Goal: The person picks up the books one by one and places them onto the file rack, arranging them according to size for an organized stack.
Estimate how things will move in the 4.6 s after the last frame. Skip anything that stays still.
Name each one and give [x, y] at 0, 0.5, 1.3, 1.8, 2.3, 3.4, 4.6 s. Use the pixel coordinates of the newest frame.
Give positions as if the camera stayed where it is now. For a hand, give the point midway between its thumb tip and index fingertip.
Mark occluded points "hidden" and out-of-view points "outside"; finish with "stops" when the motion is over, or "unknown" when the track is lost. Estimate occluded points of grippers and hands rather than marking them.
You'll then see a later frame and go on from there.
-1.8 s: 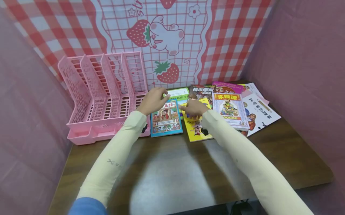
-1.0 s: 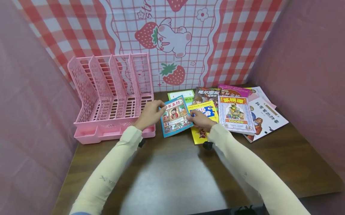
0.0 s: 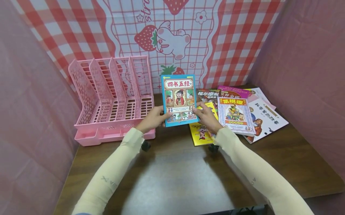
blue illustrated book: [180, 100] [160, 85] [134, 80] [108, 79] [86, 84] [62, 91] [84, 93]
left hand: [176, 112] [159, 100] [138, 97] [114, 96] [94, 102] [73, 108] [92, 112]
right hand: [196, 108] [181, 115] [155, 117] stops

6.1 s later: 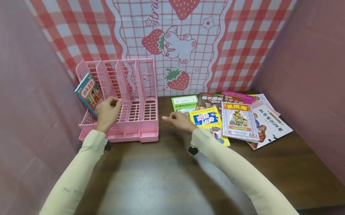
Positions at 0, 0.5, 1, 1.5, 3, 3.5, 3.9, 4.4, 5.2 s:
yellow book with blue title panel: [209, 125] [209, 125] [209, 128] [209, 129] [206, 112] [200, 110] [194, 111] [192, 111] [176, 95]
pale lavender book with red and yellow title: [239, 121] [239, 121] [243, 121] [245, 123] stops
left hand: [125, 100] [159, 109] [169, 116] [170, 117] [175, 119] [185, 125] [189, 127] [188, 126] [176, 112]
right hand: [170, 121] [210, 121] [221, 134] [224, 133] [220, 118] [213, 115] [209, 116] [206, 117] [194, 123]

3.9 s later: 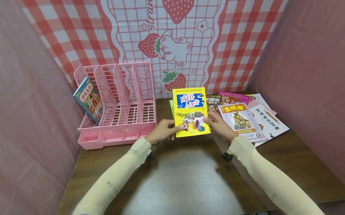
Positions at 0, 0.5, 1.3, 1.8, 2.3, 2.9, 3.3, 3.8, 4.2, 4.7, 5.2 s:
yellow book with blue title panel: [191, 112] [189, 112] [172, 96] [165, 93] [158, 90] [152, 90] [147, 90] [136, 92] [130, 92] [122, 93] [113, 93]
left hand: [186, 128] [185, 127] [173, 113] [166, 109] [160, 106] [155, 106] [150, 106] [141, 107] [136, 107] [129, 108] [122, 108]
right hand: [205, 116] [203, 117] [191, 124] [169, 128] [157, 126] stops

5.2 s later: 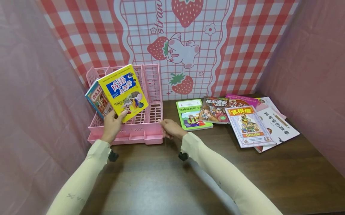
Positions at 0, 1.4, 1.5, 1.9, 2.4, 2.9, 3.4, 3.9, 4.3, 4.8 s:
yellow book with blue title panel: [123, 94] [99, 95] [97, 96] [90, 96] [83, 97] [87, 97] [93, 97] [100, 99] stops
left hand: [130, 108] [109, 110] [107, 110] [101, 110] [94, 113] [96, 112] [105, 113] [107, 114] [105, 110] [106, 111]

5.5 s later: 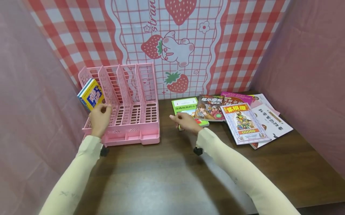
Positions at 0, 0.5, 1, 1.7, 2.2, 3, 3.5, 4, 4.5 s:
pale lavender book with red and yellow title: [244, 123] [244, 123] [244, 123] [245, 123] [240, 119] [233, 113] [223, 111] [212, 111] [198, 114]
left hand: [114, 106] [150, 112] [168, 118] [169, 119] [169, 119] [169, 120] [171, 120] [174, 121] [187, 129]
right hand: [176, 119] [194, 115] [224, 113] [258, 128] unknown

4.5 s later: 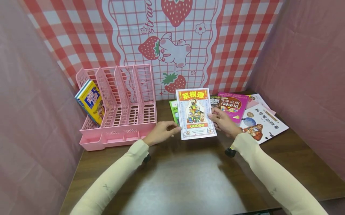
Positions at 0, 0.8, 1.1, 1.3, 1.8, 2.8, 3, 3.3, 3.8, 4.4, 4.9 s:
pale lavender book with red and yellow title: [195, 113] [184, 111] [177, 105] [171, 101] [156, 93] [140, 91] [136, 91] [129, 92] [115, 94] [100, 94] [86, 95]
left hand: [184, 129] [180, 123] [174, 118] [168, 114] [156, 107] [142, 106] [139, 106] [132, 106] [121, 107] [108, 109] [95, 110]
right hand: [212, 116] [202, 116] [198, 121] [191, 125] [171, 128] [157, 125] stops

